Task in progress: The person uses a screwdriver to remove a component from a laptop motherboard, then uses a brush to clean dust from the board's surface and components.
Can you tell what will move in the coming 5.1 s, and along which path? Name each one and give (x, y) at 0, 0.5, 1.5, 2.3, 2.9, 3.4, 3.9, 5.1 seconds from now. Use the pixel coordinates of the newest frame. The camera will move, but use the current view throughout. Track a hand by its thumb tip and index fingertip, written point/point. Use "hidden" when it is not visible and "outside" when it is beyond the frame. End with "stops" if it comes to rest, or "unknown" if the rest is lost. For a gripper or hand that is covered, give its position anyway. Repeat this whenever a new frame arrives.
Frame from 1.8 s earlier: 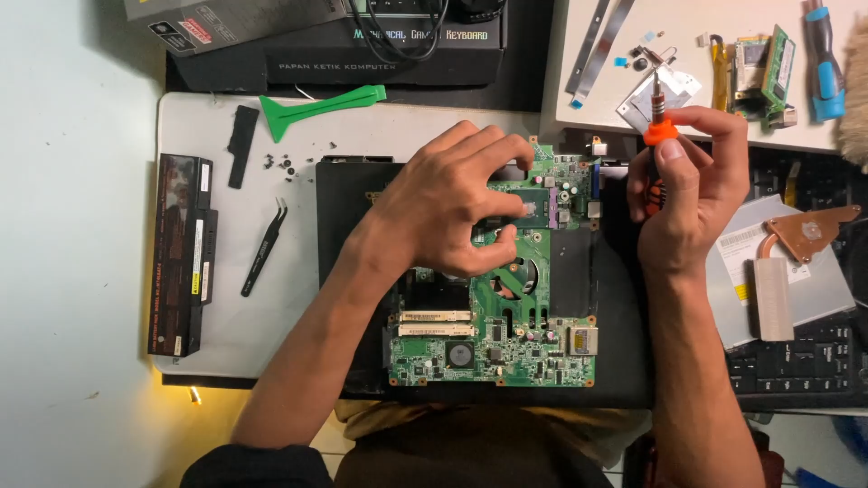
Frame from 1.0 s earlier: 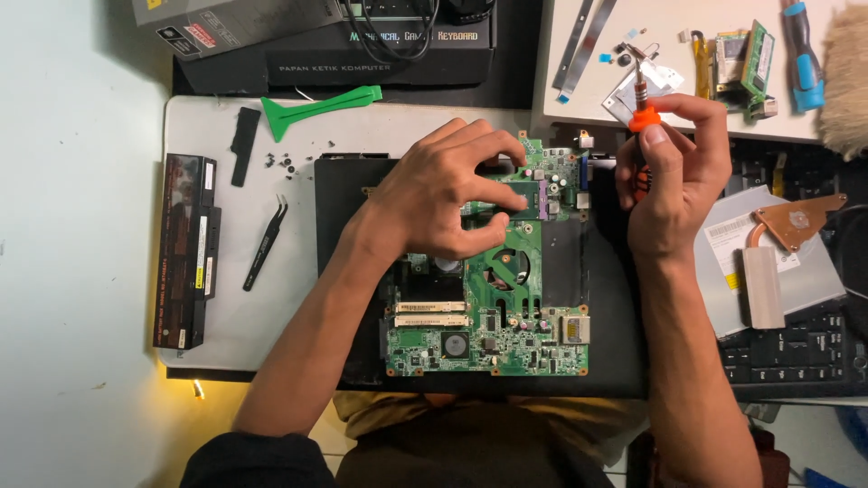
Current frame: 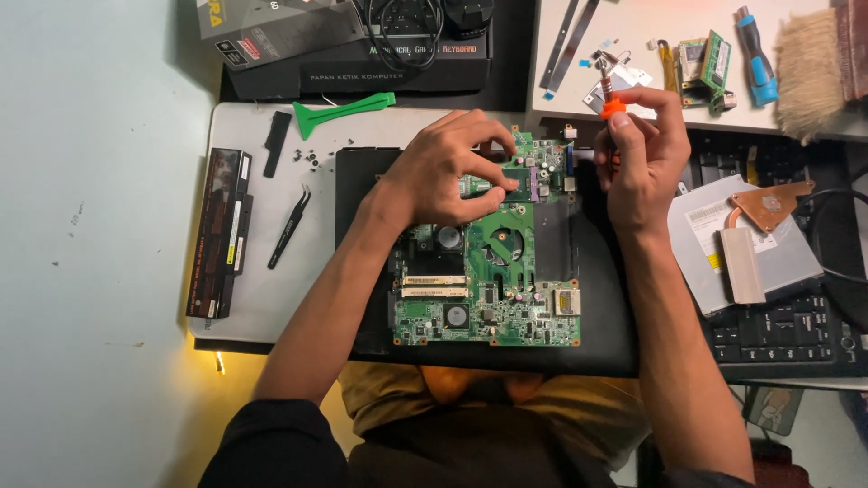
orange and black screwdriver: (613, 119) (606, 118) (623, 128) (556, 163) (542, 174) (490, 187) (341, 123) hidden
left hand: (507, 189)/(508, 195) (505, 169)/(522, 153) (341, 61)/(350, 68) unknown
right hand: (619, 114)/(616, 106) (613, 116)/(610, 108) (628, 118)/(628, 110) (565, 160)/(563, 147) (533, 178)/(533, 148) (506, 204)/(525, 141) (555, 148)/(557, 157) (620, 161)/(620, 168)

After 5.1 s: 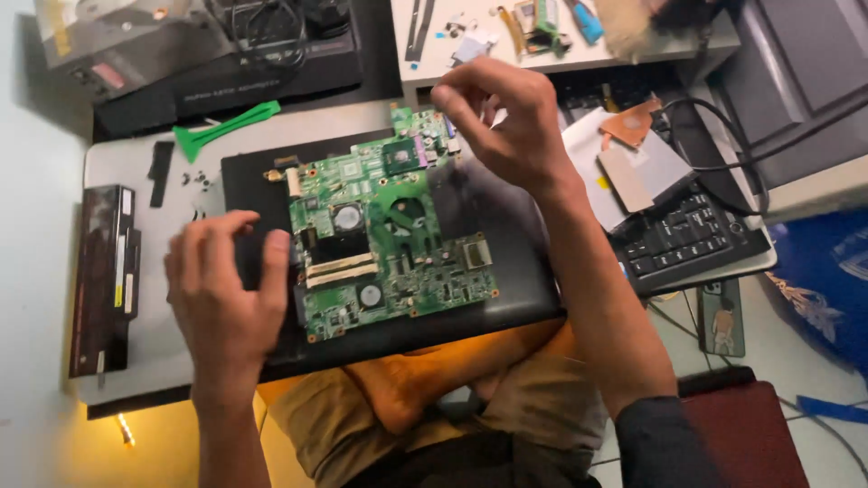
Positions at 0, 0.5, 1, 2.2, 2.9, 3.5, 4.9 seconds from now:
wide paintbrush with blue handle: (685, 14) (604, 11) (534, 8) (361, 103) (360, 86) (296, 120) (306, 109)
left hand: (280, 239)/(256, 225) (422, 292)/(395, 258) (263, 145)/(266, 156) (271, 169)/(284, 164) (308, 165)/(307, 168) (226, 98)/(263, 132) (275, 64)/(268, 81)

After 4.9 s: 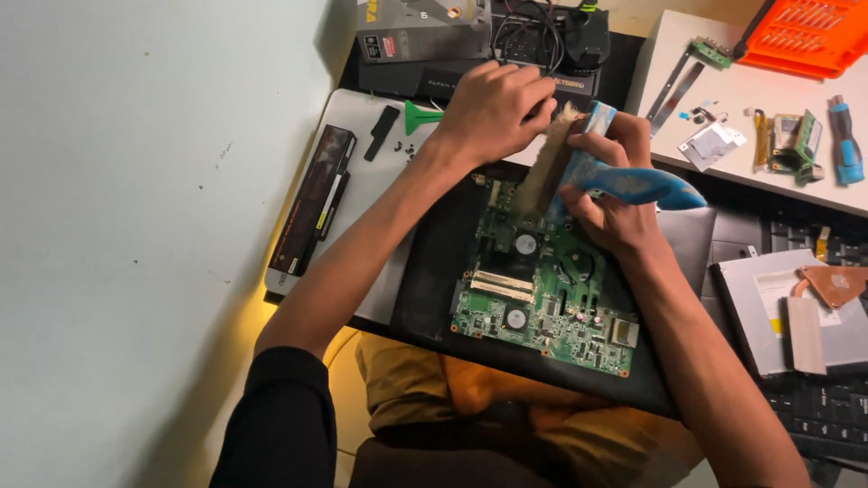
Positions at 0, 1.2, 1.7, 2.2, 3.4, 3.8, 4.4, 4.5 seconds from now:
wide paintbrush with blue handle: (593, 174) (569, 180) (569, 191) (571, 169) (559, 210) (569, 193) (525, 241) (512, 231)
left hand: (555, 99)/(538, 106) (547, 103)/(548, 132) (529, 89)/(541, 129) (529, 87)/(558, 113) (523, 83)/(546, 120) (519, 81)/(544, 121) (507, 70)/(541, 109) (500, 68)/(539, 105)
right hand: (567, 188)/(574, 136) (540, 206)/(562, 146) (545, 218)/(552, 154) (543, 202)/(566, 141) (543, 224)/(553, 170) (543, 212)/(563, 158) (500, 264)/(515, 207) (485, 255)/(499, 213)

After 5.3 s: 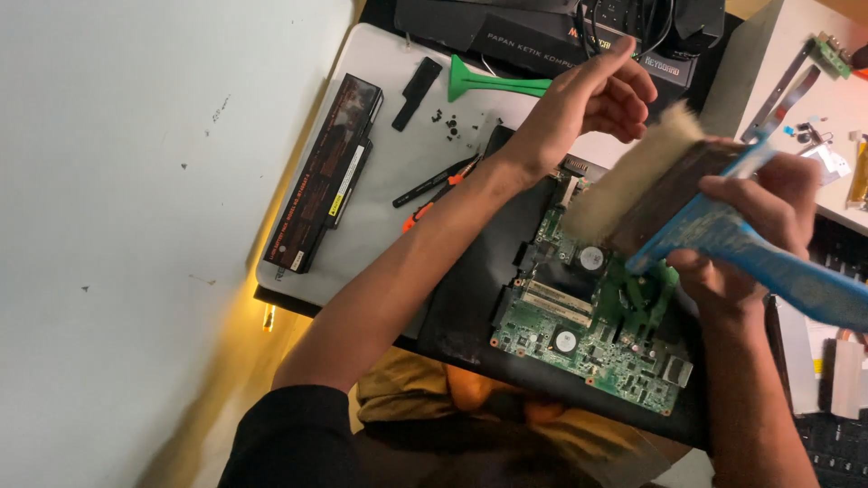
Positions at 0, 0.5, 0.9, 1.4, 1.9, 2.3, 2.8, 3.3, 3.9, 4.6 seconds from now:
wide paintbrush with blue handle: (705, 224) (669, 226) (688, 226) (681, 210) (722, 224) (699, 214) (731, 226) (748, 227) (697, 249) (705, 230)
left hand: (624, 45)/(651, 104) (654, 78)/(649, 117) (658, 89)/(651, 117) (660, 93)/(653, 118) (661, 97)/(653, 121) stops
right hand: (672, 259)/(704, 183) (641, 241)/(674, 184) (640, 240)/(680, 186) (636, 205)/(680, 170) (678, 240)/(692, 183) (667, 233)/(691, 171) (691, 250)/(708, 187) (715, 234)/(729, 183) (646, 261)/(677, 198) (678, 248)/(701, 185)

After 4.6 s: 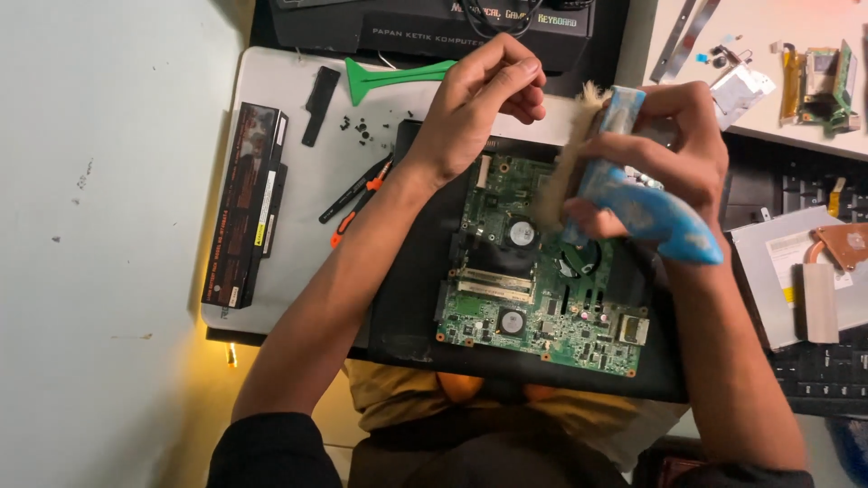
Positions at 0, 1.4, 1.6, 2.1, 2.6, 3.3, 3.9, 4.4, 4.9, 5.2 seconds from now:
wide paintbrush with blue handle: (610, 187) (633, 155) (637, 148) (643, 134) (599, 153) (594, 150) (585, 153) (586, 143) (580, 162) (556, 157)
left hand: (532, 67)/(536, 89) (532, 67)/(536, 92) (538, 75)/(547, 89) (542, 155)/(607, 71) (501, 59)/(561, 55) (511, 58)/(555, 74) (528, 67)/(552, 93) (541, 75)/(552, 92) (547, 79)/(554, 92) (554, 84)/(551, 102)
right hand: (585, 212)/(601, 141) (587, 173)/(617, 112) (598, 174)/(609, 111) (605, 155)/(617, 99) (576, 169)/(593, 124) (573, 145)/(601, 122) (557, 154)/(583, 132) (563, 136)/(588, 118) (565, 146)/(585, 127) (536, 147)/(554, 130)

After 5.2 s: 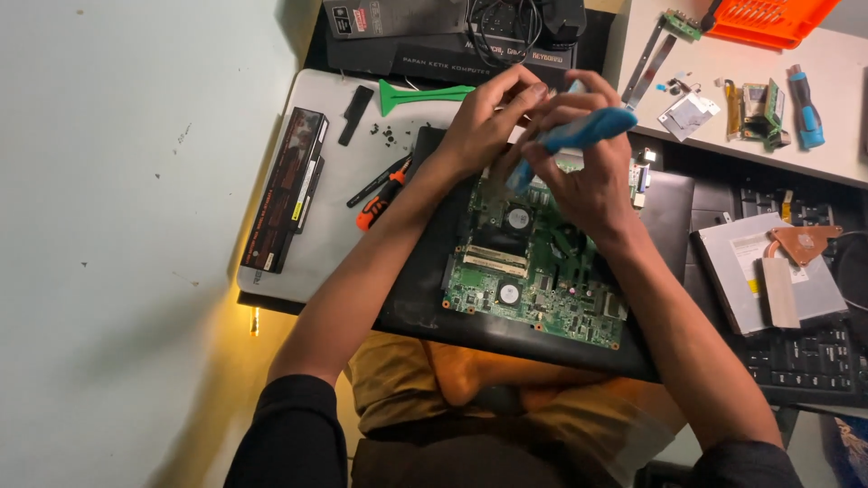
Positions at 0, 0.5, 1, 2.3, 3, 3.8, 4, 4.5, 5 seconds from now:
wide paintbrush with blue handle: (545, 142) (576, 124) (554, 141) (570, 123) (600, 146) (598, 129) (578, 150) (598, 126) (609, 143)
left hand: (543, 89)/(542, 107) (550, 101)/(540, 116) (550, 100)/(540, 115) (544, 97)/(540, 105) (544, 98)/(540, 105) (546, 103)/(541, 106) (546, 103)/(541, 106) (532, 87)/(532, 97) (498, 145)/(488, 146)
right hand: (530, 135)/(543, 120) (561, 121)/(578, 107) (541, 130)/(560, 113) (557, 122)/(574, 107) (572, 145)/(581, 130) (580, 124)/(596, 113) (558, 150)/(570, 131) (583, 124)/(596, 114) (589, 141)/(593, 130)

